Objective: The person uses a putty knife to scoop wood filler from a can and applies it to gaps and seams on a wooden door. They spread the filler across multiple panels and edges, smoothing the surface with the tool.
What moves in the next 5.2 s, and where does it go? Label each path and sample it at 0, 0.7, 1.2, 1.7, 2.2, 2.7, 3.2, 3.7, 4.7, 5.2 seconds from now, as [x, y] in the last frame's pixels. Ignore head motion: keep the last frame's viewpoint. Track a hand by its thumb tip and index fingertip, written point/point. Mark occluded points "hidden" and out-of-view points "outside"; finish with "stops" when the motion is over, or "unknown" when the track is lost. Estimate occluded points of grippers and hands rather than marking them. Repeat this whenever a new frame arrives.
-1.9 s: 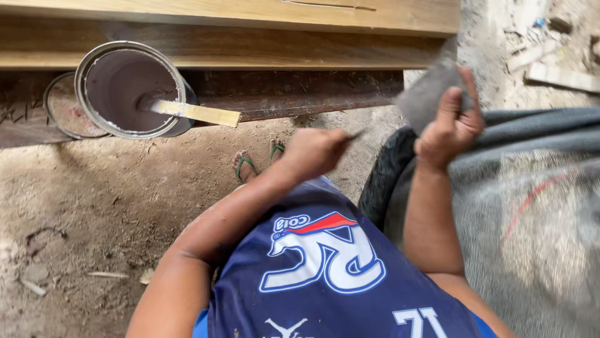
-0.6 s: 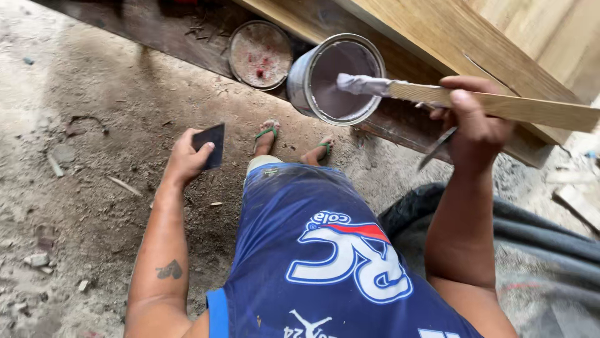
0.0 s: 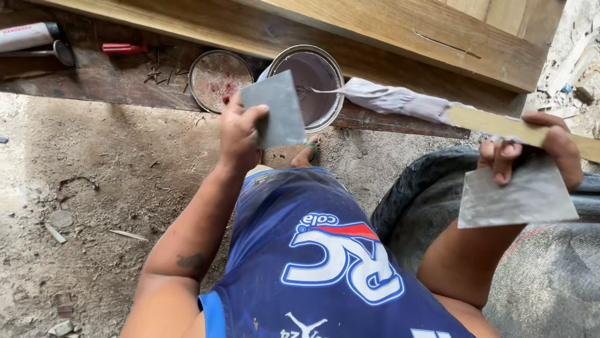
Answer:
flat metal scraper blade: [274, 110] [305, 99] [317, 113] [315, 100] [329, 121] [348, 151] [338, 142] [69, 77] [52, 114] [129, 106]
flat metal scraper blade: [516, 192] [446, 211] [471, 217] [451, 213] [470, 223] [467, 216] [490, 239] [321, 177] [234, 112] [193, 131]
wooden stir stick: [478, 120] [426, 151] [460, 150] [440, 145] [475, 165] [462, 168] [486, 178] [352, 137] stops
left hand: [258, 103]/[263, 92] [282, 73]/[307, 69] [291, 81]/[317, 79] [289, 80]/[314, 74] [301, 95]/[326, 90] [323, 129]/[348, 122] [307, 114]/[331, 109] [18, 57]/[56, 44] outside/[49, 89] [99, 117]/[116, 108]
right hand: [556, 137]/[526, 129] [447, 179]/[450, 168] [505, 190]/[501, 169] [482, 190]/[481, 176] [545, 177]/[518, 178] [503, 167]/[488, 166] [553, 190]/[534, 191] [356, 146]/[349, 144] [239, 115]/[233, 109] [192, 133]/[193, 118]

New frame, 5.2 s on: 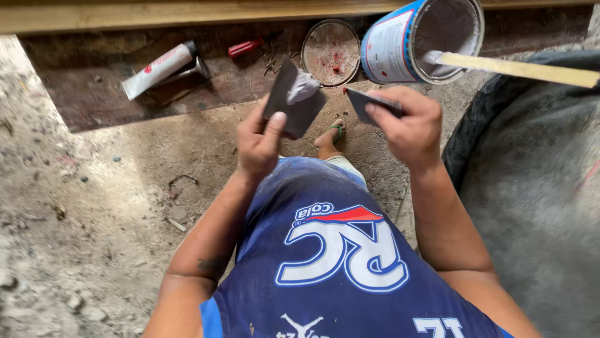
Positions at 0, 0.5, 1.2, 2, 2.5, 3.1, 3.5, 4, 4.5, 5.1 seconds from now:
flat metal scraper blade: [294, 99] [388, 123] [466, 127] [498, 113] [543, 113] [568, 150] outside outside outside outside
flat metal scraper blade: [372, 106] [452, 137] [513, 164] [555, 156] [562, 170] [578, 196] outside outside outside outside
left hand: [276, 115]/[281, 104] [360, 139]/[375, 118] [428, 145]/[456, 126] [453, 132]/[485, 103] [492, 133]/[531, 110] [528, 160]/[568, 147] outside outside outside outside
right hand: [370, 108]/[371, 94] [429, 155]/[445, 140] [492, 174]/[521, 162] [505, 173]/[559, 157] [524, 188]/[571, 175] [549, 198]/[579, 194] outside outside outside outside

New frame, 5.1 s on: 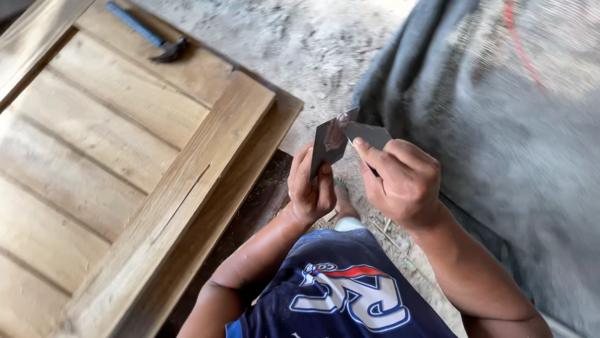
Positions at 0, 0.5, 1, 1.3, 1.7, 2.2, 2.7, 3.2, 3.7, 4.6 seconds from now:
flat metal scraper blade: [331, 142] [342, 58] [335, 54] [349, 44] [342, 47] [329, 60] [325, 73] [301, 75] [253, 76] [220, 252]
flat metal scraper blade: [367, 140] [369, 42] [359, 50] [369, 44] [353, 20] [380, 13] outside [330, 48] [271, 44] [220, 178]
left hand: [324, 163]/[319, 142] [343, 83]/[332, 62] [348, 79]/[328, 63] [353, 71]/[336, 53] [342, 66]/[327, 51] [319, 73]/[306, 64] [311, 90]/[306, 79] [278, 84]/[276, 67] [222, 89]/[215, 74] [232, 262]/[221, 261]
right hand: [360, 159]/[356, 147] [373, 64]/[365, 54] [368, 55]/[362, 48] [376, 51]/[375, 46] [358, 42]/[354, 39] [379, 25]/[385, 2] outside [306, 36]/[271, 15] [221, 22]/[201, 39] [211, 169]/[210, 172]

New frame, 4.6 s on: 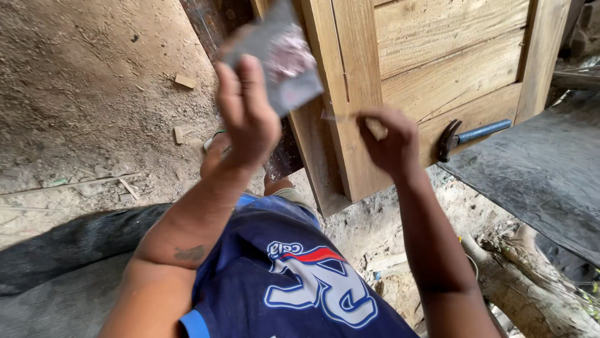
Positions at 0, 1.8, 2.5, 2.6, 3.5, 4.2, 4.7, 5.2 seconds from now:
flat metal scraper blade: [277, 61] [142, 151] [254, 175] [267, 181] [290, 186] [240, 149] [185, 163] [176, 160]
flat metal scraper blade: [341, 117] hidden [336, 182] [335, 191] [334, 198] [365, 77] [346, 54] hidden
left hand: [251, 64]/[262, 49] [115, 146]/[131, 143] [249, 121]/[263, 149] [265, 122]/[279, 151] [294, 135]/[308, 164] [216, 124]/[248, 125] [150, 145]/[175, 132] [146, 152]/[164, 139]

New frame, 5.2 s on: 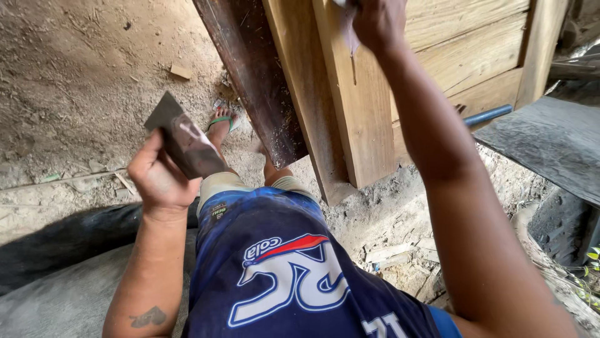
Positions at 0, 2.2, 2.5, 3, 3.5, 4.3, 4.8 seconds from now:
flat metal scraper blade: [186, 137] [193, 142] [219, 122] [202, 118] [162, 160] [332, 102] [438, 123]
flat metal scraper blade: hidden outside [359, 47] [376, 48] [387, 71] [414, 129] [416, 188]
left hand: [155, 130]/[173, 115] [157, 143]/[164, 128] [180, 116]/[191, 98] [160, 112]/[177, 98] [123, 164]/[134, 144] [305, 90]/[316, 84] [437, 87]/[448, 96]

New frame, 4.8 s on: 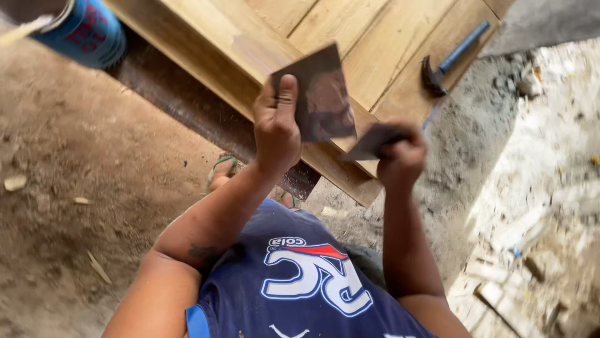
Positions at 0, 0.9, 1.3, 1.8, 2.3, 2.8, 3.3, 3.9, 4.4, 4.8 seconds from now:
flat metal scraper blade: [314, 95] [255, 29] outside [161, 40] [138, 39] [161, 13] [223, 43] [268, 106] [254, 129] [319, 118]
flat metal scraper blade: [373, 143] [256, 53] [297, 100] [297, 112] [281, 58] [219, 38] [254, 76] [353, 129] [331, 134] [359, 127]
left hand: [288, 78]/[306, 75] [243, 4]/[269, 11] outside [137, 17]/[160, 21] [113, 20]/[131, 24] outside [206, 26]/[225, 27] [246, 105]/[256, 98] [231, 122]/[239, 119] [303, 107]/[304, 102]
right hand: [390, 139]/[388, 113] [259, 75]/[249, 45] [300, 105]/[295, 97] [305, 123]/[301, 109] [286, 72]/[276, 74] [217, 49]/[212, 39] [257, 92]/[247, 74] [351, 135]/[343, 132] [333, 139]/[332, 139] [362, 148]/[367, 130]

